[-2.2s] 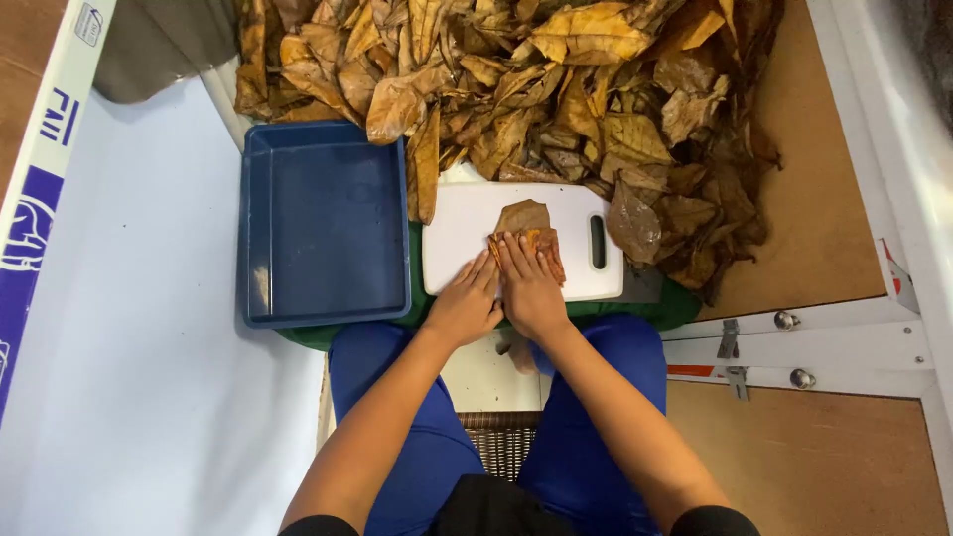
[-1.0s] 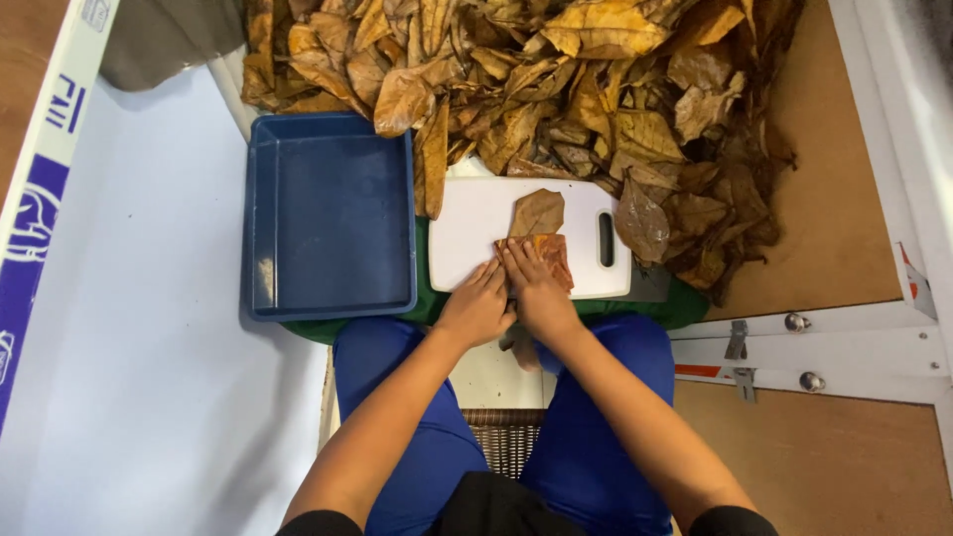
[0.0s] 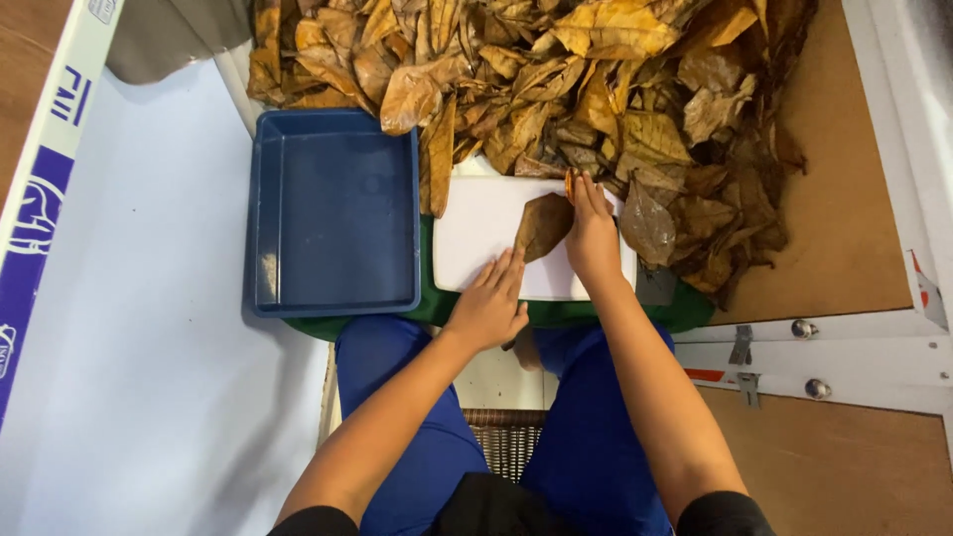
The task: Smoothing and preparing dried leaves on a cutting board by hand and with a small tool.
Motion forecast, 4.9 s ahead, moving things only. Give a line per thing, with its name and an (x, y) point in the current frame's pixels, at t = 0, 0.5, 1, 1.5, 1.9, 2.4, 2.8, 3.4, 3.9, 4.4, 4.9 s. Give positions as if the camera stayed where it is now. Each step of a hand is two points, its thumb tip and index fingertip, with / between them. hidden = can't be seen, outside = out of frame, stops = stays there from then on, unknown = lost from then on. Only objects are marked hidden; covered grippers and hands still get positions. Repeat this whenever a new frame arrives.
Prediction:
orange-brown patterned cloth: (578, 191) (558, 265) (582, 217) (544, 249) (549, 240) (582, 206) (557, 235) (565, 229) (603, 218) stops
small rounded dried leaf: (542, 226) (541, 226) (531, 226) (537, 224) (533, 224) (529, 230) (531, 232) (524, 235) (528, 239) (530, 241) (525, 219)
left hand: (524, 306)/(522, 263) (519, 314)/(516, 277) (522, 311)/(521, 275) (533, 316)/(523, 282) (527, 317)/(518, 288) (523, 304)/(518, 276) (517, 304)/(508, 275) (509, 305)/(506, 274) (519, 273)/(519, 253) (512, 250)/(512, 243) (514, 228)/(508, 244)
right hand: (579, 219)/(576, 178) (533, 291)/(525, 252) (558, 232)/(554, 198) (536, 262)/(519, 238) (525, 263)/(501, 235) (565, 228)/(548, 187) (558, 262)/(551, 224) (547, 249)/(530, 208) (542, 227)/(524, 210) (545, 238)/(527, 225) (540, 232)/(541, 243)

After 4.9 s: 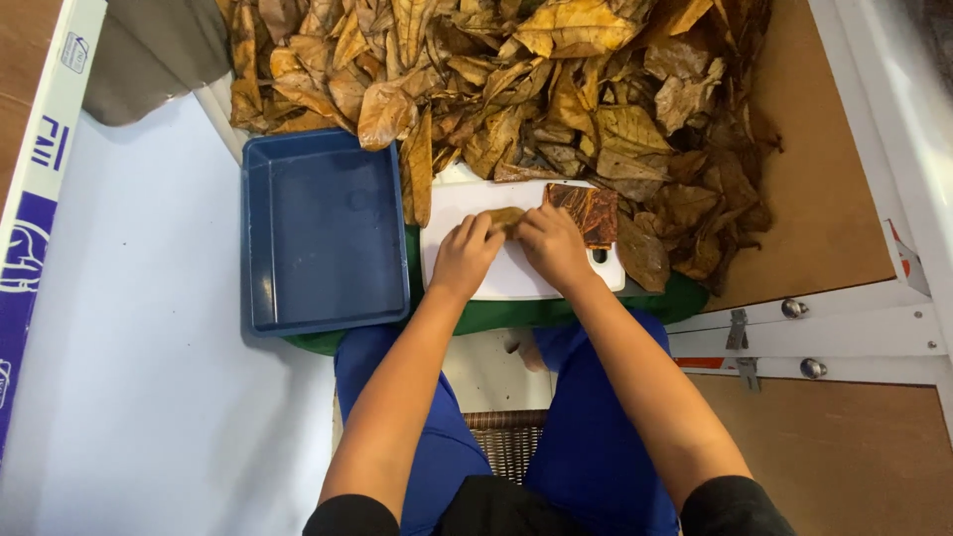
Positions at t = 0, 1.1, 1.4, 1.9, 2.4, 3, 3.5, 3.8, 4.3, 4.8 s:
orange-brown patterned cloth: (584, 213) (574, 201) (513, 255) (537, 227) (517, 232) (498, 220) (513, 222) (502, 268) (544, 207) (496, 267)
small rounded dried leaf: (505, 220) (506, 235) (510, 232) (505, 241) (501, 249) (490, 247) (496, 244) (499, 232) (498, 240) (515, 240)
left hand: (494, 230)/(489, 246) (501, 271)/(500, 271) (499, 273)/(494, 276) (491, 282)/(493, 281) (481, 286)/(487, 280) (479, 288)/(484, 289) (482, 294)/(489, 291) (485, 295)/(488, 298) (490, 290)/(494, 288) (487, 292)/(485, 294)
right hand: (521, 231)/(523, 242) (575, 213)/(566, 190) (505, 267)/(492, 248) (535, 247)/(525, 218) (522, 248)/(502, 231) (504, 239)/(491, 219) (518, 241)/(505, 215) (505, 288)/(492, 262) (542, 230)/(536, 202) (495, 283)/(481, 267)

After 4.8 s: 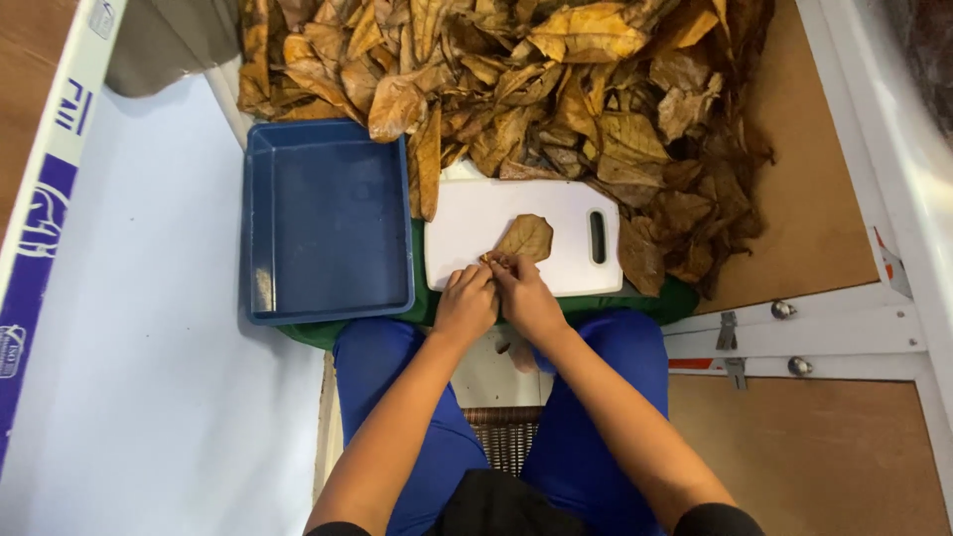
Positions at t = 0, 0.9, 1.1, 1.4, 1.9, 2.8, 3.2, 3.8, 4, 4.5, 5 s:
orange-brown patterned cloth: (502, 265) (525, 224) (502, 270) (515, 252) (540, 208) (536, 226) (536, 204) (530, 261) (531, 238) (566, 200) (571, 215)
small rounded dried leaf: (523, 240) (512, 247) (524, 238) (522, 237) (516, 242) (526, 234) (524, 235) (530, 230) (529, 226) (528, 235) (492, 221)
left hand: (493, 290)/(490, 291) (494, 281)/(499, 280) (489, 280)/(489, 285) (492, 283)/(487, 293) (494, 284)/(495, 281) (521, 296)/(512, 297) (531, 297)/(521, 293) (537, 325)/(521, 311) (537, 323)/(527, 304) (538, 310)/(533, 286) (502, 259)/(499, 259)
right hand: (501, 281)/(488, 264) (526, 246)/(519, 230) (500, 294)/(489, 271) (516, 266)/(503, 245) (544, 224)/(532, 204) (533, 240)/(525, 225) (536, 219)/(528, 200) (529, 272)/(519, 257) (533, 253)/(522, 238) (562, 215)/(558, 188) (511, 259)/(499, 240)

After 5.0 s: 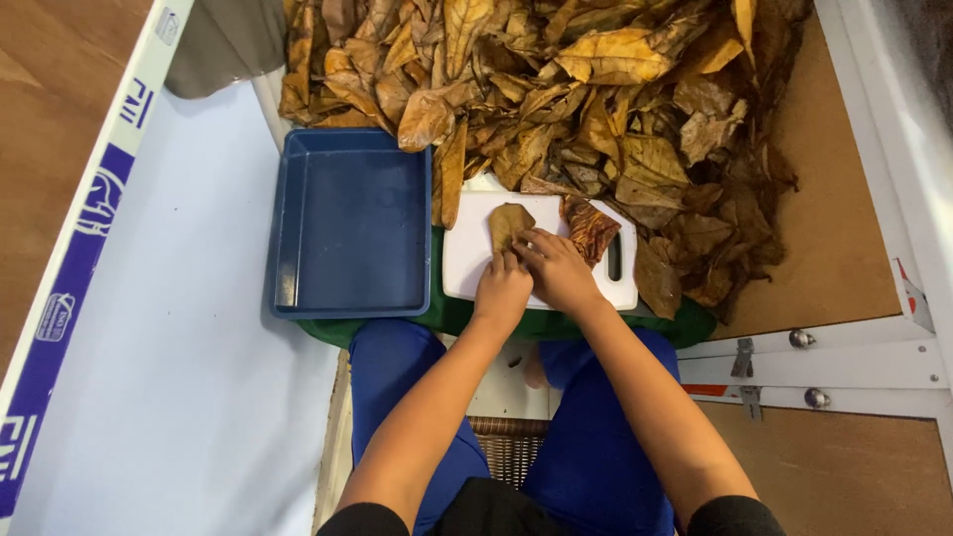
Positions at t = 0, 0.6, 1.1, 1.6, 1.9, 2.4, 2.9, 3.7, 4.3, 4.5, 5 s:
small rounded dried leaf: (509, 231) (462, 217) (349, 209) (349, 216) stops
large pointed dried leaf: (448, 173) (448, 173) (448, 173) (448, 173) (448, 173) (454, 161) (497, 226) (512, 250) (520, 256) stops
left hand: (517, 268)/(514, 268) (452, 240)/(456, 229) (343, 234)/(344, 217) (402, 229)/(381, 206) (469, 222)/(460, 194) (448, 188)/(443, 175) (493, 237)/(497, 238) (498, 274)/(499, 269) (503, 283)/(504, 267) (523, 298)/(505, 269) (506, 288)/(513, 278)
right hand: (526, 269)/(515, 249) (474, 237)/(463, 235) (483, 257)/(477, 231) (517, 270)/(513, 246) (524, 252)/(523, 225) (488, 201)/(484, 179) (498, 232)/(490, 225) (534, 263)/(532, 262) (536, 272)/(538, 280) (539, 289)/(541, 287) (533, 275)/(539, 261)

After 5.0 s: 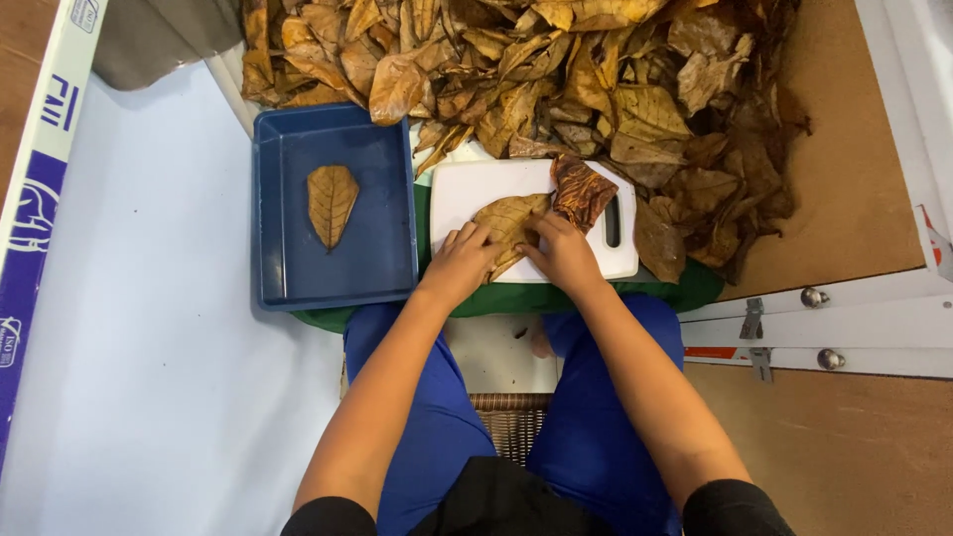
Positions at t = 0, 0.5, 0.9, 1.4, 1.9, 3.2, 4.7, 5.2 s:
orange-brown patterned cloth: (582, 191) (577, 185) (571, 185) (528, 241) (521, 236) (529, 230) (512, 230) (525, 203)
large pointed dried leaf: (509, 226) (508, 226) (509, 223) (499, 221) (498, 222) (524, 225) (539, 221) (529, 223)
left hand: (495, 263)/(502, 252) (516, 276)/(512, 247) (531, 276)/(527, 252) (532, 275)/(523, 262) (523, 278)/(516, 273) (514, 266)/(528, 265) (495, 259)/(494, 235) (501, 260)/(494, 238)
right hand: (523, 247)/(528, 232) (566, 218)/(580, 173) (566, 206)/(572, 173) (545, 260)/(512, 222) (531, 254)/(503, 223) (536, 245)/(509, 228) (505, 266)/(494, 229) (518, 232)/(509, 195)

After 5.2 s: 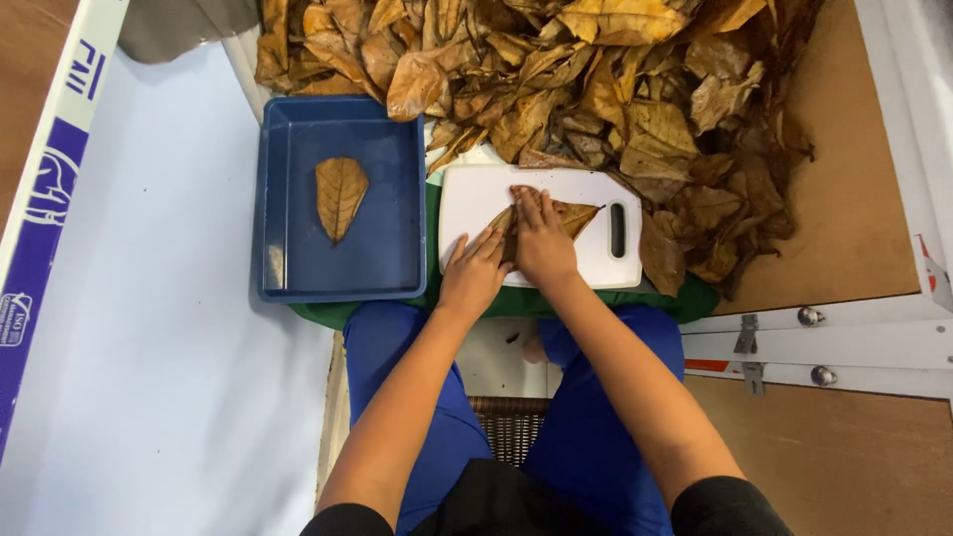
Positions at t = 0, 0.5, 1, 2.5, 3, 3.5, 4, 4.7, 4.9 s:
orange-brown patterned cloth: (533, 208) (585, 194) (525, 241) (522, 251) (533, 210) (556, 167) (555, 261) (562, 209) (571, 185)
large pointed dried leaf: (539, 228) (534, 239) (550, 229) (522, 220) (512, 216) (516, 226) (540, 224) (525, 222) (528, 225)
left hand: (508, 263)/(502, 241) (520, 270)/(508, 250) (509, 273)/(513, 251) (494, 271)/(498, 252) (506, 272)/(498, 254) (514, 271)/(502, 252) (517, 276)/(524, 260) (533, 276)/(524, 256) (535, 275)/(524, 255)
right hand: (528, 236)/(520, 200) (587, 219)/(584, 184) (526, 272)/(512, 249) (518, 280)/(507, 255) (521, 236)/(519, 206) (555, 198)/(552, 160) (546, 294)/(532, 255) (552, 233)/(549, 203) (562, 212)/(558, 185)

